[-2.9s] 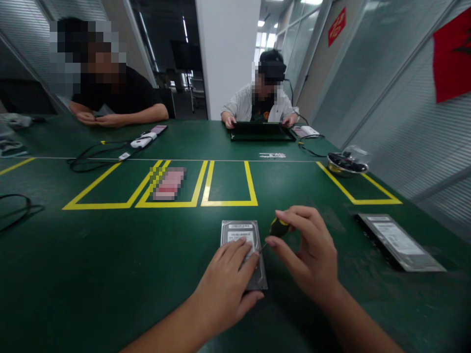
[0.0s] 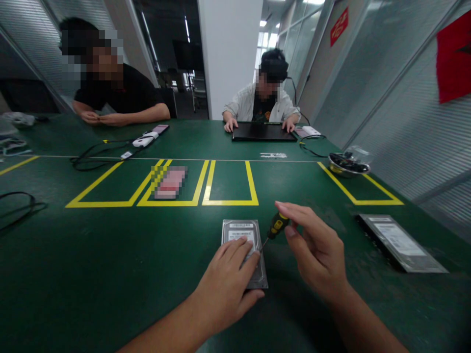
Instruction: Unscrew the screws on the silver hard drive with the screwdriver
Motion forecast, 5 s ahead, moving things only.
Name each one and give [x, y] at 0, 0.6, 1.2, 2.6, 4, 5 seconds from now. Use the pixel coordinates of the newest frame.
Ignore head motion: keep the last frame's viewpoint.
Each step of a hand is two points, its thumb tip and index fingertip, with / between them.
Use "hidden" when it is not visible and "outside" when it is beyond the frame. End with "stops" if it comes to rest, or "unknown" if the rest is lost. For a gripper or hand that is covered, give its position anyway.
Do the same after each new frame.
left hand: [260, 294]/[261, 256] [260, 294]/[262, 256] [263, 280]/[262, 254] [260, 256]/[260, 247] stops

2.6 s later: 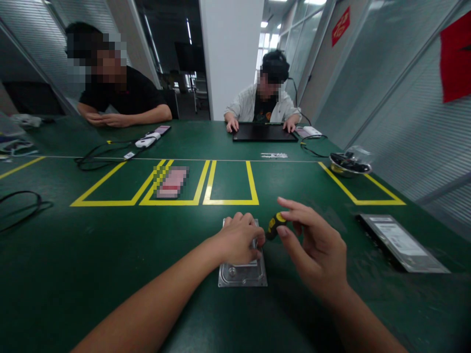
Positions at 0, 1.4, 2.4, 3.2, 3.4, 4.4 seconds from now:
right hand: [280, 230]/[281, 217] [284, 229]/[278, 210] [277, 229]/[278, 208] [274, 228]/[276, 209] [280, 225]/[277, 207] [276, 227]/[275, 206]

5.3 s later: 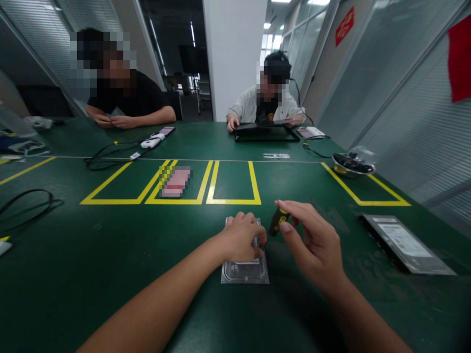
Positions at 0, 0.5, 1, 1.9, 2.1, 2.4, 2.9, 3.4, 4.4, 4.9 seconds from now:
black and yellow screwdriver: [277, 223] [275, 222] [275, 222] [276, 224] [276, 225] [277, 224] [277, 223] [276, 222] [314, 209] [317, 228]
left hand: [262, 255]/[262, 245] [262, 254]/[263, 244] [263, 254]/[262, 245] [263, 254]/[263, 244] [263, 253]/[263, 244] [263, 255]/[263, 244] [263, 254]/[262, 243] [263, 255]/[262, 244] [221, 288]/[222, 219] [226, 291]/[227, 221]
right hand: [283, 225]/[277, 206] [281, 223]/[275, 206] [283, 223]/[275, 205] [279, 225]/[277, 211] [280, 226]/[279, 213] [282, 224]/[278, 211] [281, 224]/[281, 211] [277, 223]/[279, 212] [319, 213]/[328, 203] [319, 238]/[325, 238]

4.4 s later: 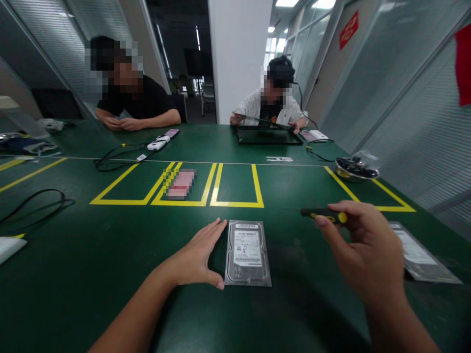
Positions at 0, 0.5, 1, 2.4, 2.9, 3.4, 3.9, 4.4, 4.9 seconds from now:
black and yellow screwdriver: [316, 213] [319, 231] [312, 225] stops
right hand: [320, 217]/[329, 208] [321, 242]/[327, 242] [317, 238]/[318, 231] [375, 240]/[366, 236] [381, 241]/[369, 238] [378, 240]/[369, 237] [364, 232]/[366, 235] [265, 245]/[264, 254] [249, 259]/[247, 267]

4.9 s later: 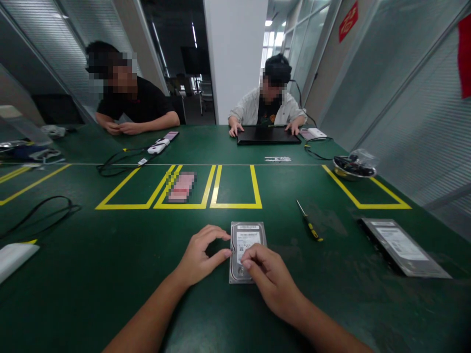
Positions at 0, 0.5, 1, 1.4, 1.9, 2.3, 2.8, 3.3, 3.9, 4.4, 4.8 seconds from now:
silver hard drive: [248, 249] [248, 246] [248, 249] [249, 250] [249, 249] [248, 245] [249, 237] stops
left hand: [230, 252]/[231, 240] [242, 265]/[252, 260] [244, 270]/[254, 265] [241, 268]/[248, 269] [232, 256]/[235, 258] [233, 255]/[234, 258] [229, 264]/[231, 269] [231, 265]/[232, 271] [232, 260]/[233, 267] [231, 262]/[235, 261] [234, 264]/[233, 260]
right hand: [246, 260]/[244, 268] [249, 259]/[248, 269] [250, 258]/[250, 270] [248, 261]/[246, 272] [242, 295]/[236, 273] [246, 279]/[236, 266] [245, 265]/[238, 254] [246, 264]/[239, 254] [247, 260]/[239, 249] [255, 258]/[249, 244] [310, 230]/[320, 224]

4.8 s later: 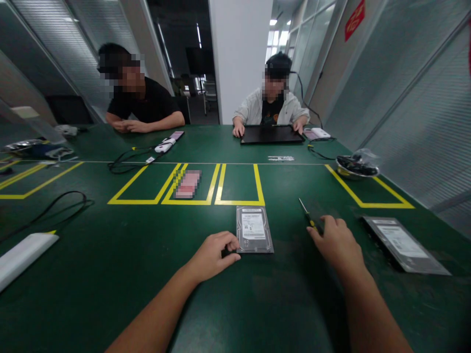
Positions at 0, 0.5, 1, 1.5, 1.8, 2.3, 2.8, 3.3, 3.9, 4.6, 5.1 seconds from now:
black and yellow screwdriver: [310, 218] [311, 219] [313, 205] [266, 226] [249, 230] [250, 230] [247, 229] [245, 226] [243, 229] [240, 228] [239, 232]
right hand: [311, 226]/[322, 221] [315, 230]/[319, 229] [331, 206]/[325, 203] [274, 222]/[272, 214] [252, 226]/[251, 222] [250, 228]/[252, 224] [243, 229]/[251, 228] [244, 226]/[245, 212] [245, 230]/[240, 218] [244, 230]/[233, 221] [243, 234]/[235, 222]

